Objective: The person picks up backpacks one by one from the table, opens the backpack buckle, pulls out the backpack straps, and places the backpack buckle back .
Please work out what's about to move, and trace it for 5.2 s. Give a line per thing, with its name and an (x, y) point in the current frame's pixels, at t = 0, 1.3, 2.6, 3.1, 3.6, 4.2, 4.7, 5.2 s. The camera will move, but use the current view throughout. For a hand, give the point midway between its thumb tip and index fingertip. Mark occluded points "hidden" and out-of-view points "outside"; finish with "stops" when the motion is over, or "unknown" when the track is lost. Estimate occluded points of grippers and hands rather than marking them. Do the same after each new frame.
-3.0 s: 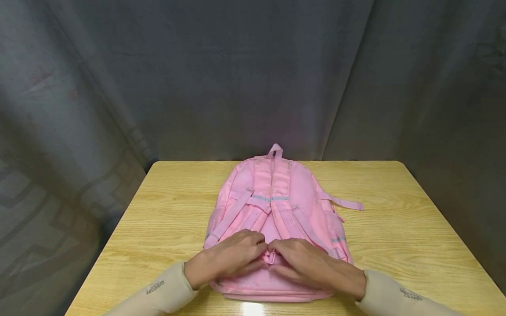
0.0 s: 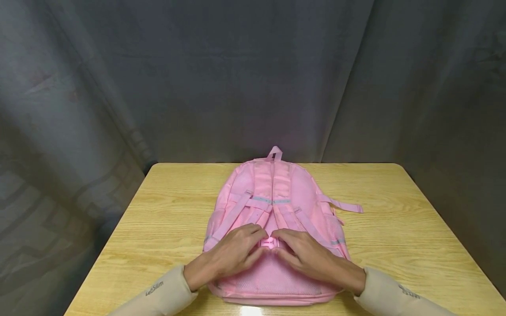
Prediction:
pink buckle socket half: (266, 242) (267, 244) (266, 243) (266, 243) (264, 242) (266, 245) (271, 255) (271, 258)
left hand: (271, 247) (270, 250) (269, 247) (270, 246) (269, 246) (270, 249) (275, 259) (276, 262)
right hand: (276, 245) (276, 245) (280, 245) (281, 245) (284, 243) stops

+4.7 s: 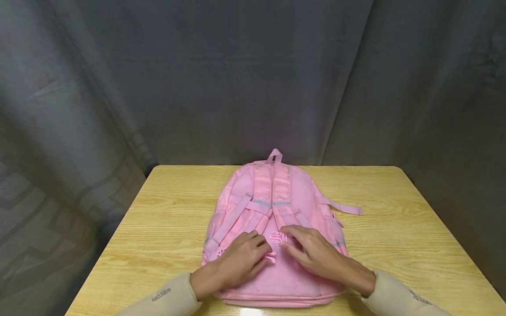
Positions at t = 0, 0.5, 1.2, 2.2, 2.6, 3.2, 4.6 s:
pink pronged buckle half with strap: (279, 237) (278, 238) (278, 239) (274, 244) stops
left hand: (275, 260) (275, 264) (272, 233) (276, 246) stops
right hand: (284, 240) (284, 240) (282, 241) (280, 247) (279, 247) (286, 247) (283, 251)

